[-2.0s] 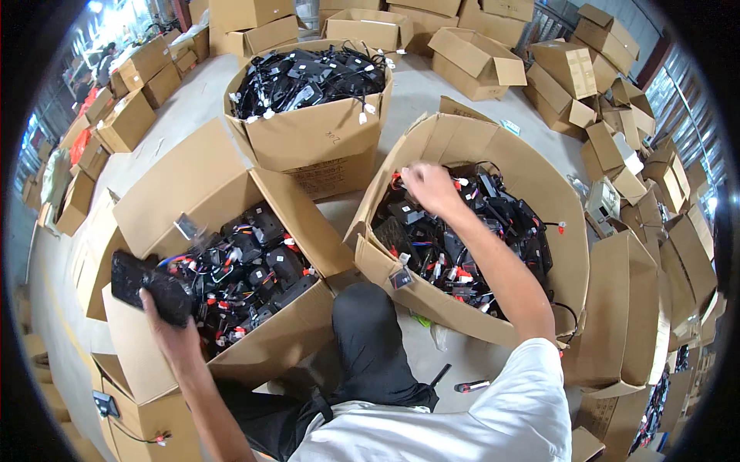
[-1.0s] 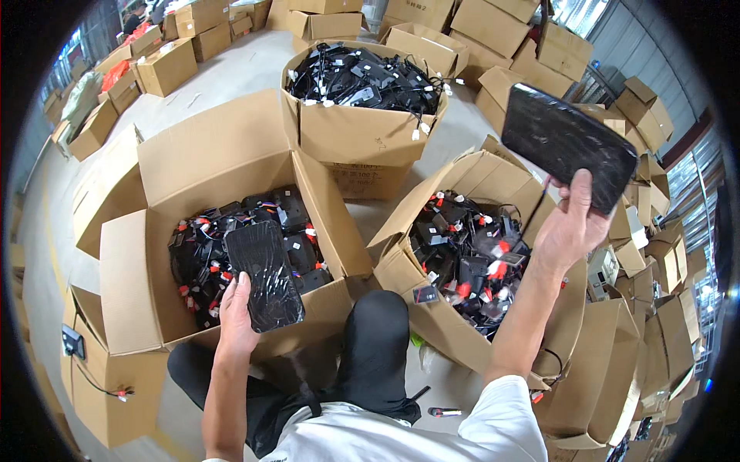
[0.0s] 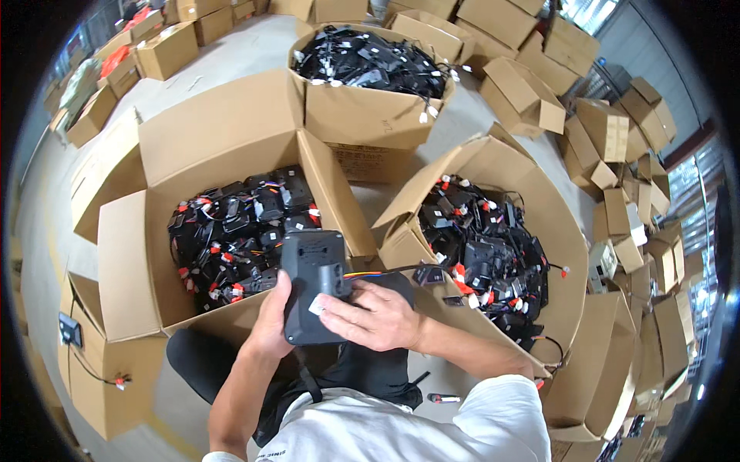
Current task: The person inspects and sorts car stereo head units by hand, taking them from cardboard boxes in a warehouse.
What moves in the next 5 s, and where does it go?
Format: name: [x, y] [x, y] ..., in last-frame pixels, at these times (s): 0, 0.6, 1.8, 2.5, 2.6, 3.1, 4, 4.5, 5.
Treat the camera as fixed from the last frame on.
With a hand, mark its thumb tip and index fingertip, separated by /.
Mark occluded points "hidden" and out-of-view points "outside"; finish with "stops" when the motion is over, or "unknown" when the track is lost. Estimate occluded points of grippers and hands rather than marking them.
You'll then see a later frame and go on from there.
black film-wrapped stereo unit: [223, 254] [172, 246] hidden hidden hidden hidden hidden hidden hidden
black film-wrapped stereo unit: [313, 286] [207, 262] [225, 287] [285, 223] [285, 228] [303, 231] stops
black stereo unit with cables: hidden hidden hidden hidden hidden hidden hidden [535, 276] [539, 242]
left hand: [282, 272]/[321, 271] [187, 273]/[211, 253] [229, 325]/[227, 288] [293, 234]/[292, 234] [300, 236]/[295, 235] [306, 235]/[295, 236] [276, 246]/[271, 244] [276, 267]/[272, 256] [282, 267]/[278, 256]
right hand: [347, 324]/[327, 313] [442, 259]/[444, 246] [244, 271]/[240, 222] [281, 173]/[272, 156] [290, 218]/[282, 188] [291, 281]/[278, 263] [349, 349]/[325, 333] [529, 283]/[535, 286] [575, 261]/[571, 262]

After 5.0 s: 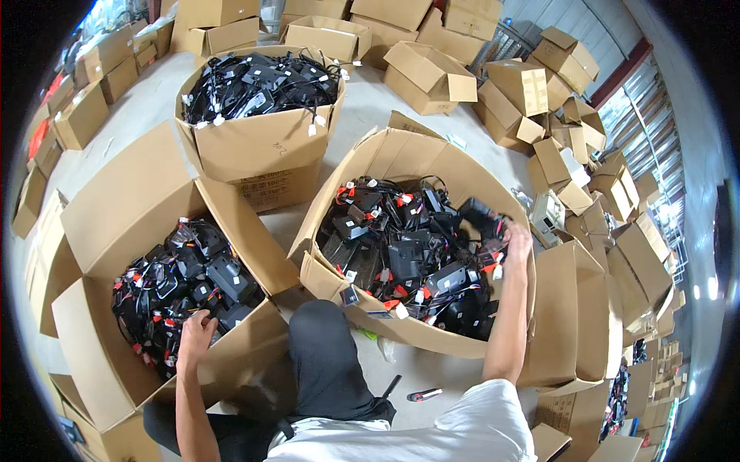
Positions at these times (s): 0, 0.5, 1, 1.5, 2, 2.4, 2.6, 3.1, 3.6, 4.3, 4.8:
black stereo unit with cables: [482, 218] [304, 188] [196, 324] [204, 308] [216, 335] [228, 353] [232, 351] [244, 351] [152, 322] [208, 292] [216, 294]
black film-wrapped stereo unit: hidden [438, 321] [318, 336] [223, 353] [224, 241] [198, 325] [202, 328] hidden hidden hidden hidden
left hand: [225, 316]/[219, 306] [263, 321]/[243, 283] [195, 346]/[217, 301] [215, 343]/[220, 323] [215, 372]/[204, 348] [226, 377]/[187, 330] [223, 369]/[199, 333] [198, 349]/[223, 344] [130, 350]/[138, 326] [211, 291]/[211, 290] [217, 293]/[221, 294]
right hand: [528, 228]/[524, 230] [491, 215]/[457, 177] [282, 284]/[273, 258] [223, 352]/[206, 316] [244, 215]/[255, 174] [214, 299]/[211, 281] [220, 329]/[225, 292] [232, 312]/[243, 313] [226, 363]/[212, 328] [218, 228]/[219, 229] [223, 233]/[225, 233]

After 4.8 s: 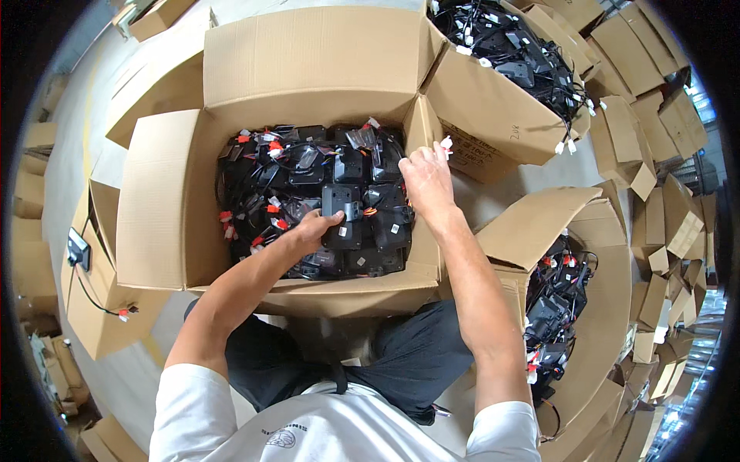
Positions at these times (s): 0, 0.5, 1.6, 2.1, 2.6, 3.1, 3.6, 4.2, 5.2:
black film-wrapped stereo unit: hidden hidden hidden [606, 395] [588, 359] [281, 194] [294, 196] [276, 207] hidden
black stereo unit with cables: hidden hidden [551, 348] [644, 347] [641, 272] [484, 396] [276, 311] [258, 321] [263, 297]
left hand: [342, 214]/[342, 214] [336, 210]/[328, 212] [306, 212]/[306, 211] [310, 212]/[309, 213] [405, 242]/[405, 213] [291, 206]/[304, 189] [310, 237]/[324, 222] [285, 237]/[303, 224] [321, 283]/[323, 229]
right hand: [405, 170]/[405, 170] [357, 233]/[357, 224] [542, 366]/[547, 363] [640, 368]/[640, 369] [637, 329]/[647, 316] [521, 320]/[521, 283] [377, 168]/[370, 166] [347, 269]/[350, 242] [334, 231]/[349, 209]

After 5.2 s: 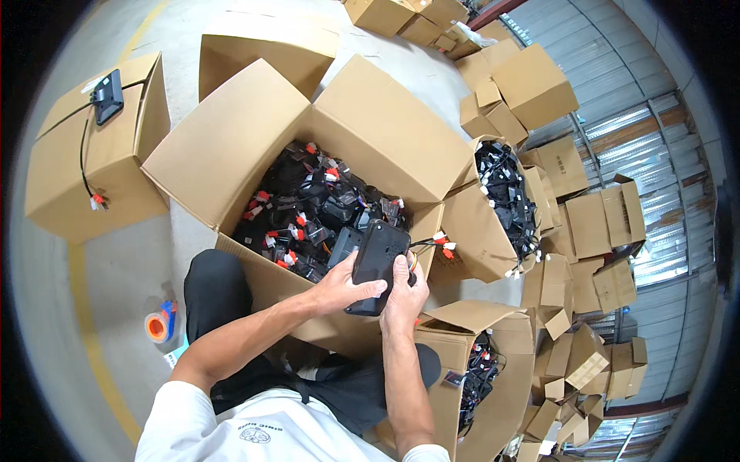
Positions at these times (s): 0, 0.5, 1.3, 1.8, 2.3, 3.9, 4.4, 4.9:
black stereo unit with cables: [377, 268] [416, 230] [357, 232] [344, 233] [342, 251] [342, 251] [342, 251] hidden
black film-wrapped stereo unit: hidden hidden hidden hidden hidden [372, 147] [371, 206] [370, 226]
black stereo unit with cables: hidden hidden hidden hidden hidden [464, 385] [551, 408] [441, 274]
left hand: [382, 283]/[382, 252] [408, 240]/[410, 228] [319, 235]/[311, 236] [300, 234]/[292, 225] [290, 205]/[285, 199] [343, 187]/[364, 159] [364, 209]/[364, 207] [358, 226]/[359, 223]
right hand: [403, 255]/[402, 249] [406, 264]/[401, 246] [388, 250]/[388, 244] [326, 261]/[327, 262] [450, 320]/[461, 304] [448, 396]/[455, 394] [540, 413]/[537, 405] [461, 279]/[458, 284]

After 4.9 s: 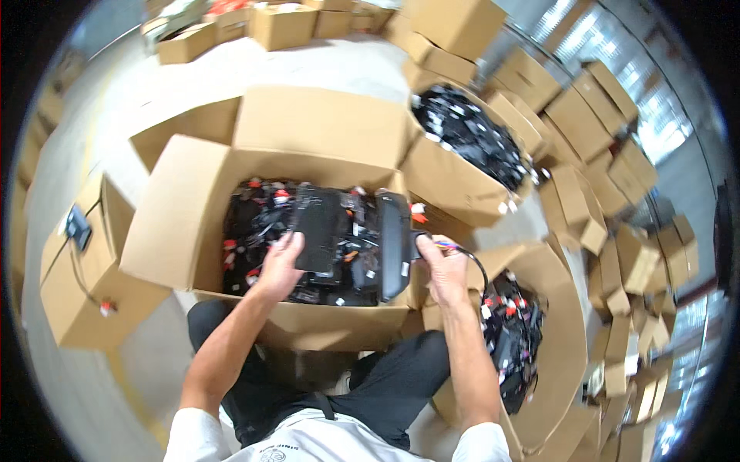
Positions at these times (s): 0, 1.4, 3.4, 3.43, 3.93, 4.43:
black stereo unit with cables: [393, 245] [304, 238] [264, 256] stops
left hand: [299, 234]/[308, 229] [304, 254]/[300, 247] [262, 261]/[255, 266] [261, 261]/[253, 266] [237, 243]/[236, 237] [240, 197]/[238, 197]
right hand: [424, 239]/[424, 246] [330, 249]/[330, 258] [302, 264]/[302, 251] [299, 267]/[298, 252] [297, 270]/[283, 257] [297, 271]/[287, 259]

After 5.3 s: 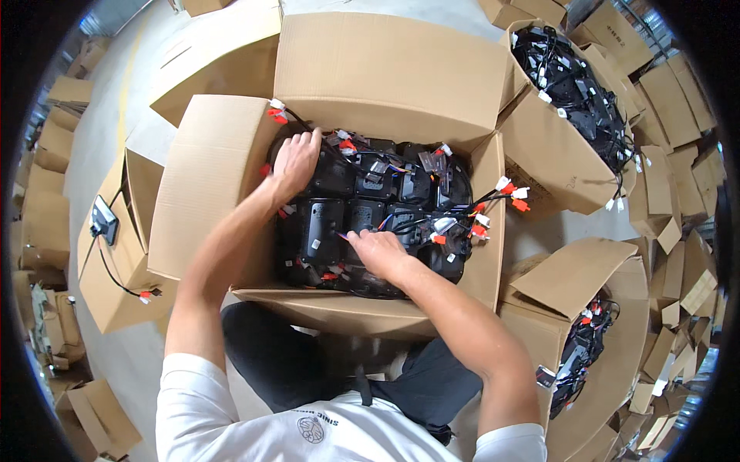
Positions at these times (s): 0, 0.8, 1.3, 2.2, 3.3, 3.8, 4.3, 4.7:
black film-wrapped stereo unit: hidden hidden [603, 334] [667, 338] [456, 365] [441, 303] [387, 268] [399, 308]
black stereo unit with cables: hidden hidden hidden [633, 373] [469, 447] [451, 393] [552, 414] [435, 327]
left hand: [312, 152]/[312, 144] [283, 207]/[274, 211] [294, 217]/[295, 215] [314, 233]/[316, 221] [473, 338]/[501, 351] [422, 295]/[468, 291] [375, 263]/[395, 253] [389, 318]/[426, 301]
right hand: [363, 249]/[355, 236] [405, 218]/[409, 208] [601, 348]/[598, 358] [671, 374]/[664, 365] [548, 422]/[513, 400] [458, 398]/[477, 366] [567, 382]/[536, 369] [483, 331]/[480, 329]

